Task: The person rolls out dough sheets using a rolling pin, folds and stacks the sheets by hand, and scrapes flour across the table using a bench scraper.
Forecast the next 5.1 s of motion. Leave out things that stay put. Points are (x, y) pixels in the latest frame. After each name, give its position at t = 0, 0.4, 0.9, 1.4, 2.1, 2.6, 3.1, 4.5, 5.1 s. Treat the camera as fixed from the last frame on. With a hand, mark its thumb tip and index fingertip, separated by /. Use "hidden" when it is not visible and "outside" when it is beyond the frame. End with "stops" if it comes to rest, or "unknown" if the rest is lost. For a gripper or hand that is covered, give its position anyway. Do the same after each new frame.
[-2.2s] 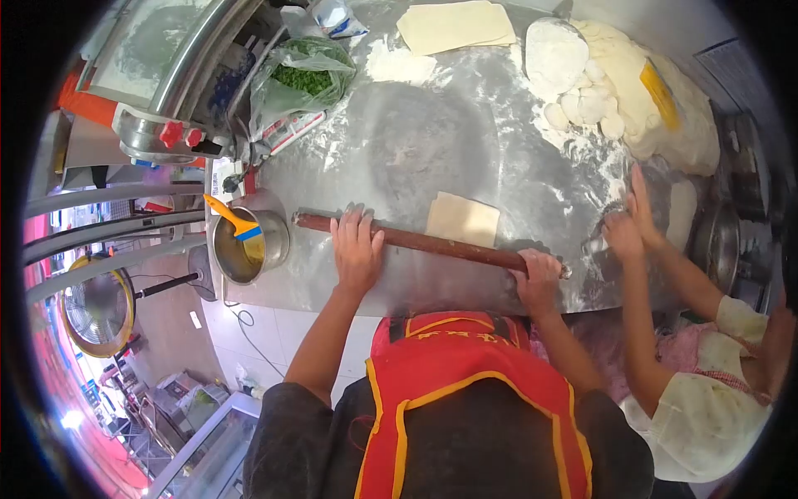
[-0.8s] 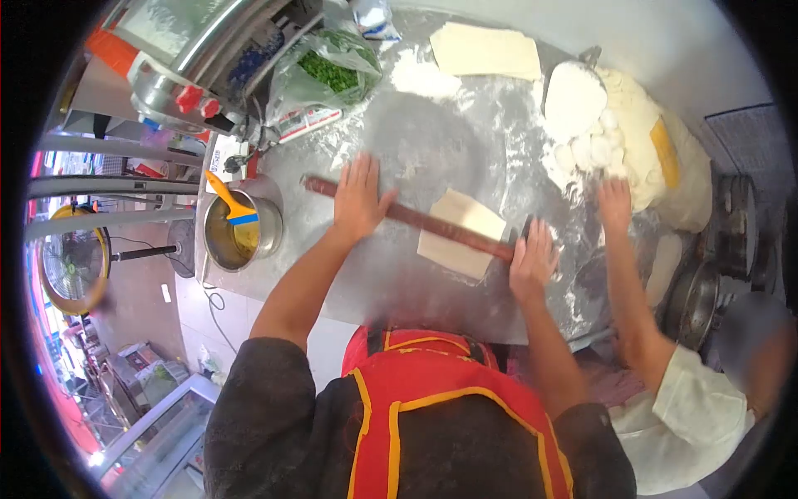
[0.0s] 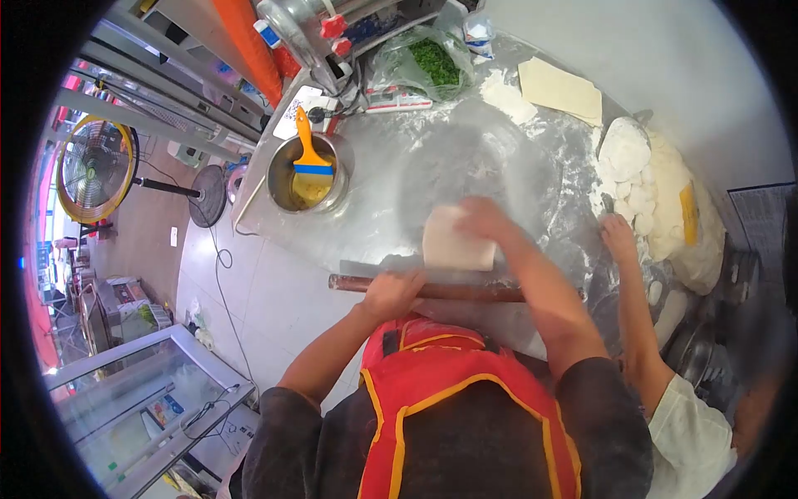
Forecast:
wooden rolling pin: (434, 291) (471, 257) (498, 215) (505, 197) (475, 256) (478, 245) (466, 272) (431, 180) (431, 180)
single dough sheet: (458, 240) (494, 239) (494, 239) (494, 239) (494, 239) (494, 239) (494, 239) (530, 212) (548, 181)
left hand: (416, 300)/(418, 280) (427, 254)/(432, 235) (455, 198)/(450, 169) (474, 161)/(469, 131) (426, 251)/(420, 216) (440, 222)/(434, 191) (420, 254)/(414, 219) (498, 207)/(494, 203) (522, 170)/(532, 156)
right hand: (457, 233)/(458, 217) (524, 295)/(534, 273) (547, 240)/(563, 222) (557, 207)/(574, 190) (529, 293)/(548, 275) (537, 271)/(555, 252) (532, 293)/(549, 272) (573, 189)/(571, 186) (578, 188)/(582, 180)

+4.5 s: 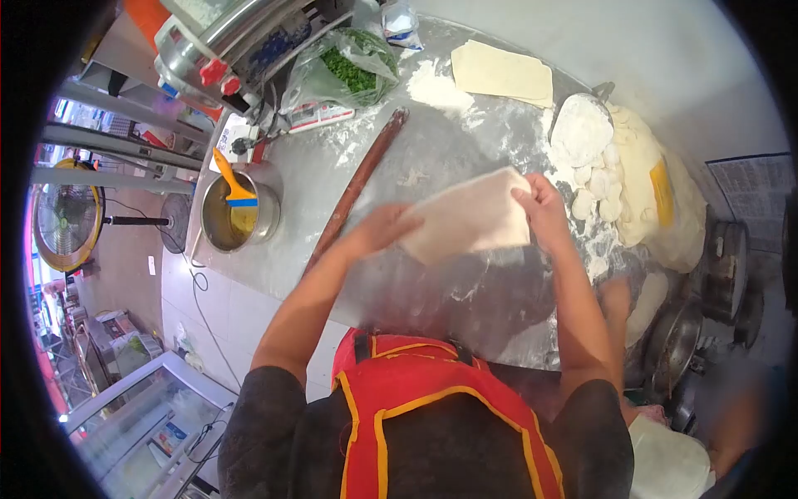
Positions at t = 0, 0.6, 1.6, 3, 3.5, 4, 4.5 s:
wooden rolling pin: (352, 193) (352, 193) (352, 193) (446, 198) (426, 244) (395, 292) (362, 279)
single dough sheet: (468, 217) (494, 176) (441, 239) (434, 229) stops
left hand: (422, 222)/(421, 215) (458, 169)/(468, 152) (413, 233)/(408, 196) (427, 141)/(429, 113) (384, 208)/(378, 174) (341, 319)/(332, 311) (346, 354)/(334, 356)
right hand: (511, 190)/(510, 185) (527, 181)/(532, 170) (432, 257)/(446, 223) (537, 216)/(555, 200) (481, 292)/(503, 270) (464, 267)/(466, 243) (366, 214)/(353, 185)

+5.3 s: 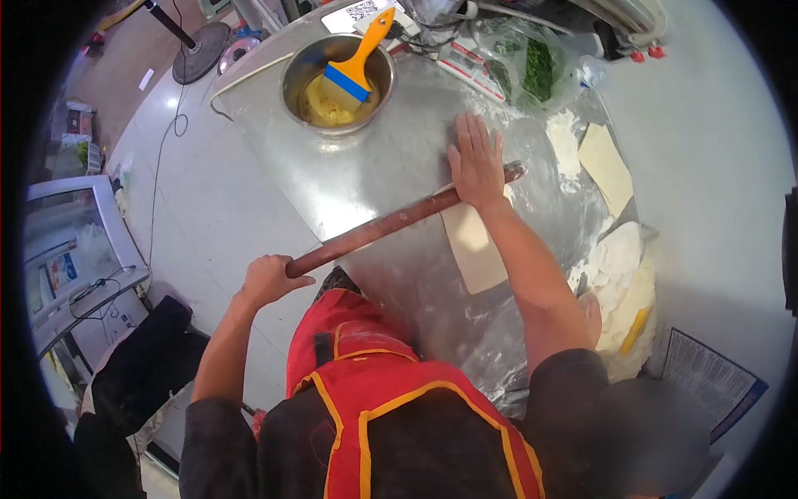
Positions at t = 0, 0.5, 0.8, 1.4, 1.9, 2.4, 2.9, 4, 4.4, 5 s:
wooden rolling pin: (399, 221) (433, 286) (435, 334) (407, 235) (442, 300) (477, 326) (437, 151) hidden hidden (452, 145)
single dough sheet: (475, 240) (475, 240) (475, 240) (475, 240) (475, 240) (475, 240) (478, 240) (593, 164) hidden hidden
stack of dough sheets: (606, 168) (606, 168) (606, 168) (606, 168) (606, 168) (606, 168) (606, 168) (606, 168) (607, 171) (622, 217)
left hand: (312, 285)/(292, 277) (347, 339)/(327, 328) (384, 363)/(368, 345) (330, 309)/(311, 299) (365, 348)/(347, 340) (400, 362)/(384, 346) (354, 221)/(333, 210) (602, 134)/(590, 123) (611, 149)/(596, 137) (618, 185)/(616, 157)
right hand: (456, 158)/(464, 126) (472, 232)/(484, 201) (494, 307)/(505, 280) (450, 165)/(461, 132) (490, 250)/(497, 225) (505, 306)/(515, 282) (512, 291)/(521, 296) (628, 196)/(631, 200) (622, 183)/(620, 188) (641, 244)/(641, 245)

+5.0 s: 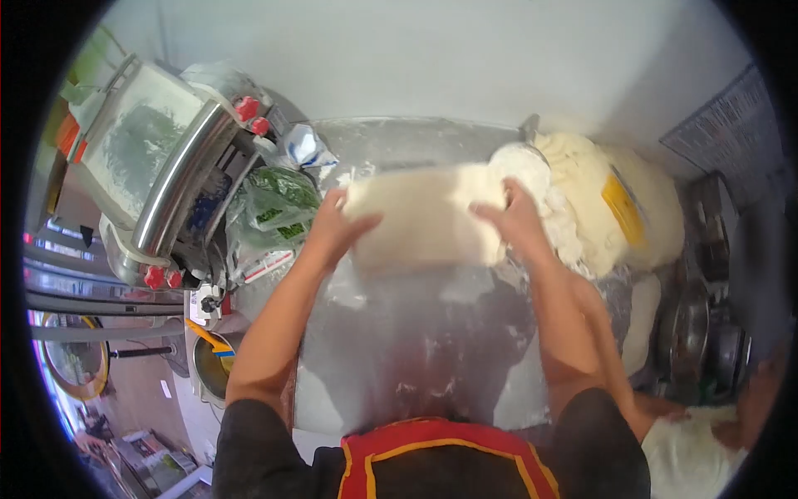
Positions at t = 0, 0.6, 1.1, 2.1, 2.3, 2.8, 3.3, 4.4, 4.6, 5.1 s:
stack of dough sheets: (426, 218) (389, 379) stops
yellow bench scraper: (623, 208) (623, 208) (620, 192) (356, 181) (382, 211) (446, 230) (385, 165) (435, 211) (432, 178) (464, 257)
left hand: (376, 220)/(356, 196) (343, 369)/(324, 354) (346, 325)/(331, 307) (332, 298)/(318, 280) (334, 297)/(319, 280) (335, 267)/(321, 247) (305, 149)/(304, 150) (309, 147)/(304, 149) (311, 147)/(302, 145) (442, 181)/(435, 183)
right hand: (469, 210)/(483, 199) (595, 219)/(603, 206) (618, 208)/(626, 195) (365, 184)/(353, 183) (395, 212)/(378, 208) (463, 240)/(440, 232) (394, 168)/(381, 164) (445, 218)/(430, 211) (436, 192)/(427, 180) (468, 273)/(460, 254)

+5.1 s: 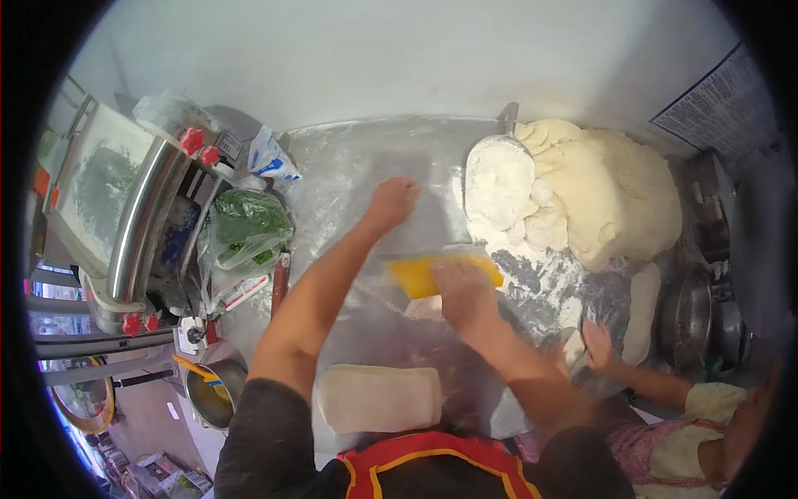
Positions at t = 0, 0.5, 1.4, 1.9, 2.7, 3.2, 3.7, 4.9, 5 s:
yellow bench scraper: (441, 273) (490, 297) (471, 171) (480, 291) (494, 350) (501, 349) (516, 348) (402, 223) (370, 230)
metal scoop full of flour: (500, 181) (498, 182) (352, 184) (378, 190) (508, 189) (559, 176) (621, 190) stops
left hand: (414, 188)/(408, 190) (465, 175)/(468, 182) (306, 196)/(315, 198) (332, 196)/(342, 197) (458, 178)/(462, 186) (512, 165)/(510, 169) (593, 175)/(589, 177) (327, 375)/(311, 355) (327, 391)/(311, 371)
right hand: (447, 289)/(437, 270) (491, 314)/(485, 291) (469, 183)/(465, 176) (478, 294)/(473, 277) (493, 366)/(487, 345) (495, 368)/(492, 349) (506, 366)/(503, 347) (399, 230)/(389, 227) (368, 233)/(357, 231)

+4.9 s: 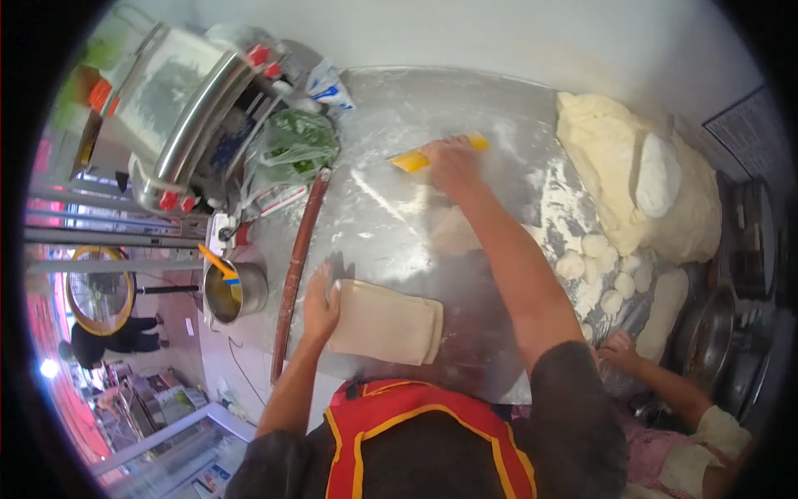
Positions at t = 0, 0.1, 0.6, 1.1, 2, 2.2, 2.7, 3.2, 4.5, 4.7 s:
yellow bench scraper: (436, 152) (407, 155) (437, 213) (420, 239) (535, 191) (487, 194) (531, 217) (498, 259) (365, 254) (363, 240)
left hand: (336, 283)/(327, 262) (332, 301)/(323, 278) (322, 298)/(319, 281) (316, 297)/(315, 278) (316, 297)/(316, 279) (317, 298)/(316, 279) (317, 298)/(316, 280) (317, 300)/(314, 279) (313, 303)/(307, 285) (315, 301)/(308, 284)
right hand: (432, 157)/(424, 154) (404, 157)/(395, 154) (443, 226)/(423, 222) (433, 258)/(442, 245) (533, 179)/(543, 170) (496, 180)/(502, 172) (536, 205)/(539, 198) (504, 250)/(516, 233) (364, 270)/(350, 257) (364, 261)/(347, 248)

